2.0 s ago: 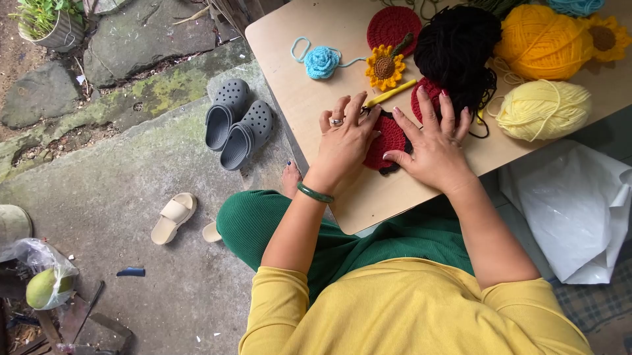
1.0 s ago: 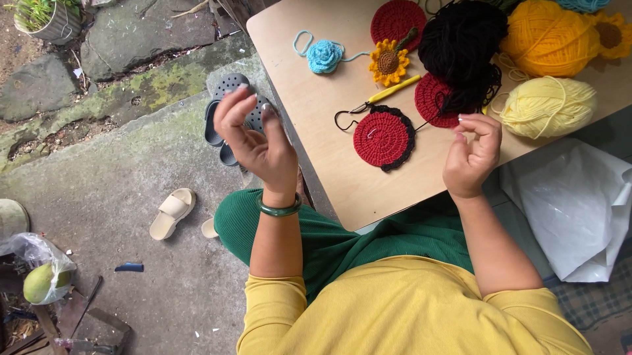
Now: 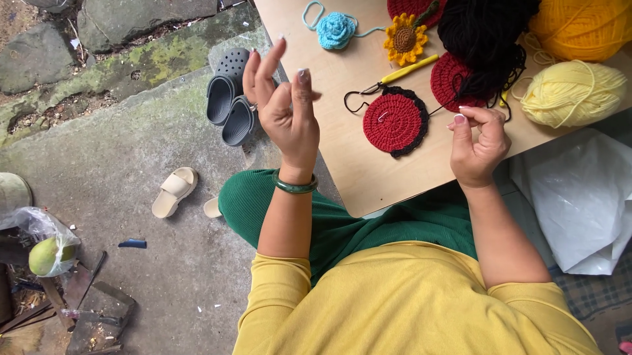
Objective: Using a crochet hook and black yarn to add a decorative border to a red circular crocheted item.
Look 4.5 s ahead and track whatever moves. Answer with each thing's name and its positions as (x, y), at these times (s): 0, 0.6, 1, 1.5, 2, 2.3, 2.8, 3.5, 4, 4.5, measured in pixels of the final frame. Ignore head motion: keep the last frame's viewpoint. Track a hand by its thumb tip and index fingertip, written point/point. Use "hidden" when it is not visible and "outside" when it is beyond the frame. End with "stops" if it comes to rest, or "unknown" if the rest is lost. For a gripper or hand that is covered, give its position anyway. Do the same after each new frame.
yellow crochet hook: (405, 71) (405, 71) (405, 71) (405, 71) (405, 71) (405, 71) (405, 71) (395, 69) (406, 69) (423, 92)
left hand: (303, 77)/(323, 100) (289, 75)/(217, 76) (314, 78)/(261, 72) (298, 123)/(269, 116) (288, 130)/(268, 124) (287, 133)/(272, 127) (347, 50)/(344, 39) (377, 85)/(377, 64) (388, 81)/(386, 77) (383, 95)/(386, 97)
right hand: (463, 115)/(464, 111) (457, 109)/(453, 108) (434, 108)/(431, 107) (452, 110)/(447, 108) (468, 102)/(463, 101) (468, 103)/(463, 103) (470, 109)/(466, 106) (399, 72)/(398, 63) (406, 66)/(411, 67) (429, 103)/(449, 63)

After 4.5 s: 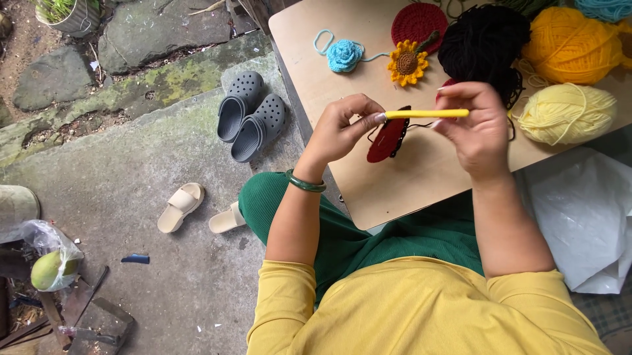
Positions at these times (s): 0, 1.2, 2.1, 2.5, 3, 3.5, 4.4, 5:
red crocheted circle with black border: (388, 136) (417, 148) (419, 145) (418, 133) (417, 156) (392, 166) (397, 164) (404, 162)
yellow crochet hook: (420, 113) (488, 119) (486, 115) (495, 116) (499, 111) (504, 118) (477, 144) (477, 159)
left hand: (384, 116)/(386, 118) (400, 118)/(409, 96) (409, 152)/(423, 121) (404, 136)/(408, 117) (429, 142)/(431, 95) (411, 146)/(421, 113) (413, 145)/(422, 93) (426, 150)/(433, 95)
right hand: (426, 124)/(443, 88) (470, 123)/(470, 118) (471, 123)/(469, 115) (474, 122)/(473, 113) (485, 117)/(482, 113) (470, 128)/(473, 120) (443, 139)/(445, 138) (438, 155)/(444, 152)

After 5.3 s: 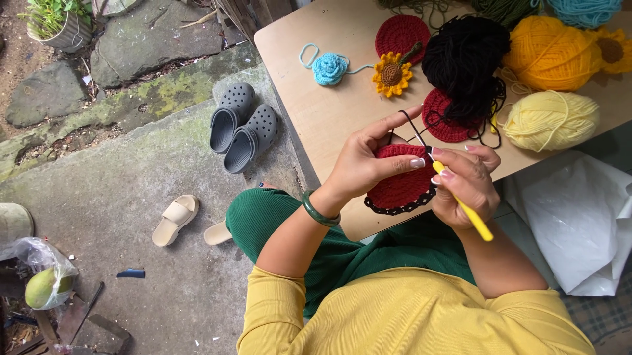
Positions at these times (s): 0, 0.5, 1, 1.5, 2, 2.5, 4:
yellow crochet hook: (457, 194) (455, 200) (471, 193) (498, 171) (476, 189) (467, 180) (490, 169)
left hand: (425, 166)/(419, 106) (430, 173)/(421, 106) (419, 157)/(411, 102) (413, 159)/(418, 108) (408, 162)/(419, 112) (414, 169)/(428, 115) (411, 158)/(420, 120)
right hand: (429, 179)/(440, 177) (432, 183)/(436, 186) (442, 181)/(452, 177) (470, 164)/(478, 156) (440, 180)/(444, 180) (442, 173)/(444, 167) (460, 157)/(458, 164)

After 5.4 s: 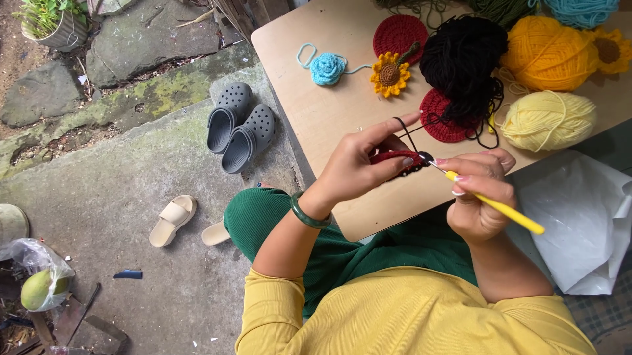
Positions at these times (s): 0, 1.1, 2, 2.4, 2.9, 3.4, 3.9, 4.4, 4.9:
red crocheted circle with black border: (399, 164) (389, 197) (413, 172) (397, 191) (407, 186) (409, 192) (404, 188) (403, 190) (400, 194)
yellow crochet hook: (486, 197) (467, 195) (489, 177) (483, 180) (465, 197) (483, 170) (497, 171) (489, 172) (501, 165)
left hand: (415, 167)/(420, 118) (412, 178)/(415, 172) (429, 166)/(433, 120) (418, 177)/(431, 129) (427, 163)/(435, 127) (431, 167)/(426, 117) (423, 167)/(426, 119) (420, 168)/(415, 117) (417, 173)/(426, 125)
right hand: (452, 191)/(456, 186) (419, 189)/(436, 185) (459, 169)/(466, 170) (450, 173)/(457, 173) (431, 179)/(439, 178) (459, 170)/(467, 165) (462, 170)/(478, 165) (455, 172)/(470, 166) (466, 168)/(480, 162)

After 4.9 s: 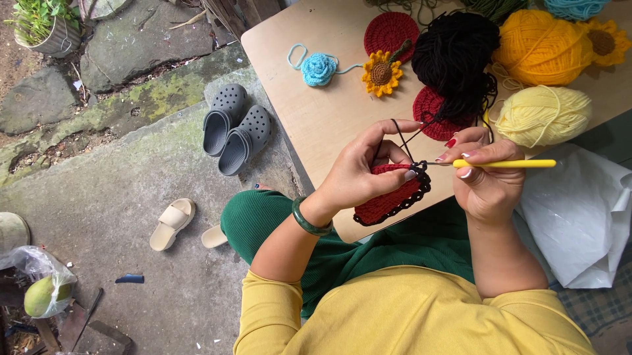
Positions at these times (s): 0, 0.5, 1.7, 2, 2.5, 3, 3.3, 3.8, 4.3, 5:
red crocheted circle with black border: (392, 195) (387, 199) (391, 193) (398, 196) (411, 191) (395, 194) (393, 194) (408, 189) (389, 179) (407, 189)
yellow crochet hook: (494, 164) (495, 166) (474, 177) (470, 190) (491, 166) (500, 147) (503, 155) (453, 195) (482, 201) (498, 175)
left hand: (409, 173)/(417, 125) (407, 178)/(421, 133) (414, 173)/(427, 126) (423, 175)/(431, 133) (433, 169)/(429, 119) (413, 179)/(430, 149) (415, 182)/(432, 152) (428, 166)/(422, 117) (415, 171)/(426, 126) (430, 178)/(436, 138)
right hand: (458, 168)/(473, 161) (458, 170)/(471, 164) (440, 173)/(446, 167) (432, 176)/(435, 172) (470, 163)/(464, 160) (460, 162)/(460, 158) (455, 168)/(454, 164) (423, 172)/(423, 175) (436, 183)/(438, 184) (471, 175)/(466, 172)

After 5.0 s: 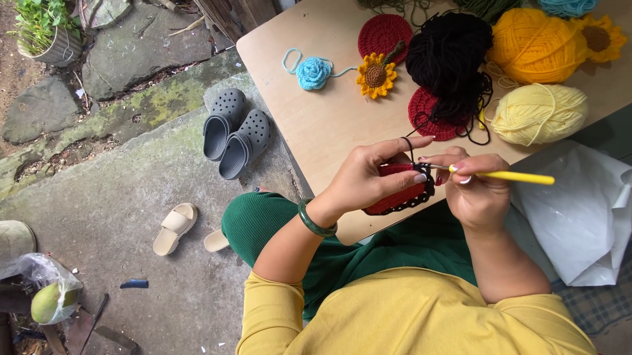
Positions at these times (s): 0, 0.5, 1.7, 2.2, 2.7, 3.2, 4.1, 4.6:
yellow crochet hook: (491, 175) (479, 194) (495, 174) (501, 174) (500, 179) (507, 174) (475, 187) (456, 206)
left hand: (423, 179)/(428, 139) (420, 180)/(426, 140) (412, 180)/(420, 139) (410, 184)/(426, 147) (408, 184)/(424, 144) (414, 187)/(430, 145) (422, 185)/(431, 141) (435, 175)/(430, 129)
right hand: (464, 175)/(459, 173) (445, 189)/(438, 185) (466, 178)/(458, 175) (462, 176)/(463, 178) (462, 175)/(462, 182) (465, 177)/(467, 177) (444, 180)/(438, 176) (432, 181)/(427, 192)

